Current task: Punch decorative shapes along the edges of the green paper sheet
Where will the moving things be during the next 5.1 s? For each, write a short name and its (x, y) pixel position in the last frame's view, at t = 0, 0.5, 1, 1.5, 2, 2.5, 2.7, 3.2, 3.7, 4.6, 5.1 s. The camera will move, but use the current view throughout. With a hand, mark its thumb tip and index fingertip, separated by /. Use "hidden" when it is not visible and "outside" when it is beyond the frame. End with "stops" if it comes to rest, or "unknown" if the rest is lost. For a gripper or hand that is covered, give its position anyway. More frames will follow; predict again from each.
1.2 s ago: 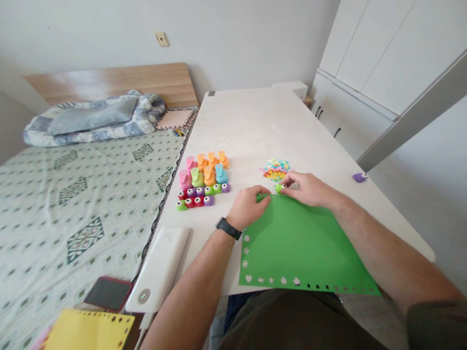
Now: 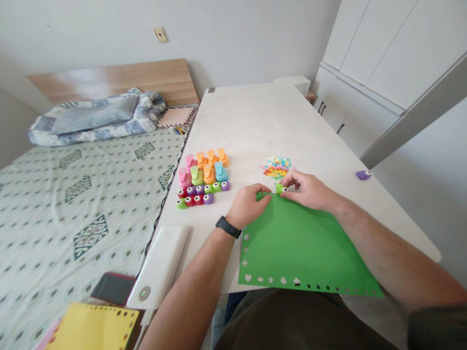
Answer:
left hand: (270, 196)/(272, 194) (270, 194)/(272, 192) (271, 195)/(274, 192) (271, 194)/(274, 192) (272, 194)/(274, 192) (272, 195)/(275, 192) (272, 195)/(276, 193) (275, 192)/(273, 181) (290, 208)/(280, 196) (289, 209)/(275, 199) (285, 212)/(275, 198)
right hand: (283, 195)/(284, 187) (280, 200)/(281, 191) (283, 201)/(275, 189) (283, 202)/(278, 192) (283, 203)/(278, 192) (282, 203)/(279, 193) (281, 204)/(279, 194) (280, 205)/(278, 195) stops

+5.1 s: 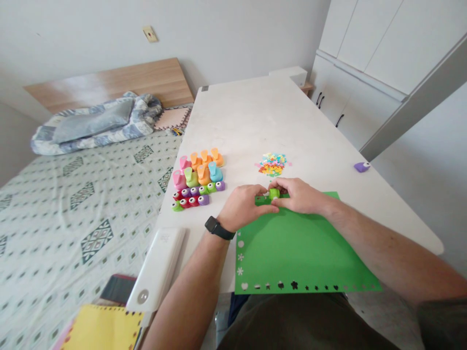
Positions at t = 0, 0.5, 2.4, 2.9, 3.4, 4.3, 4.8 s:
small green paper punch: (274, 193) (276, 179) (224, 188) (211, 201) stops
small purple paper punch: (361, 166) (361, 166) (361, 166) (361, 166) (361, 166) (343, 163) (269, 185)
green paper sheet: (298, 241) (298, 244) (301, 253) (301, 253) (301, 253) (299, 244) (296, 239)
left hand: (279, 210)/(270, 196) (270, 203)/(269, 194) unknown
right hand: (274, 204)/(269, 194) (277, 174)/(275, 183) (217, 195)/(222, 187) (208, 206)/(210, 200) (216, 187)/(221, 176) (340, 163)/(348, 161) (269, 190)/(266, 181)

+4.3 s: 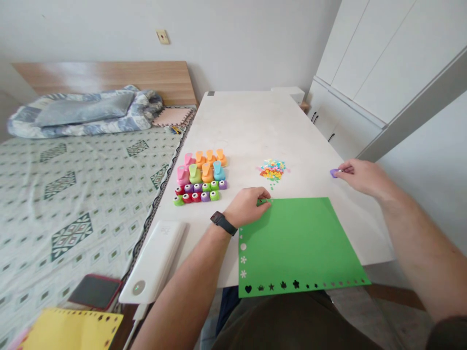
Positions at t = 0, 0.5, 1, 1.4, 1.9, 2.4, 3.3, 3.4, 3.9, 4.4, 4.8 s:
small purple paper punch: (336, 173) (272, 186) (275, 189) (275, 193) stops
left hand: (269, 204)/(270, 200) (266, 200)/(268, 197) (267, 199)/(268, 196) (267, 198)/(269, 195) (267, 198)/(269, 195) (268, 198)/(270, 195) (276, 202)/(269, 194) (278, 205)/(268, 191) (284, 209)/(276, 190) (283, 208)/(275, 194) (283, 207)/(274, 197)
right hand: (333, 174)/(339, 172) (272, 191)/(268, 183) (273, 197)/(271, 187) (274, 203)/(270, 190) (276, 202)/(269, 193) (277, 201)/(272, 196) stops

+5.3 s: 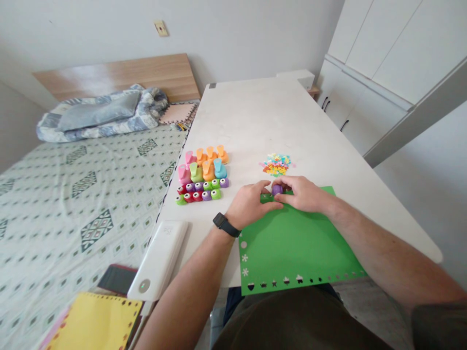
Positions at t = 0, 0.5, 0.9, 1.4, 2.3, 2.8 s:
small purple paper punch: (277, 190) (281, 177) (281, 178) (285, 171) (227, 192) (221, 195)
left hand: (282, 207)/(274, 184) (276, 200)/(275, 187) stops
right hand: (276, 198)/(272, 192) (282, 170)/(278, 178) (280, 171)/(276, 181) (287, 162)/(282, 174) (226, 196)/(230, 191) (221, 193)/(224, 188)

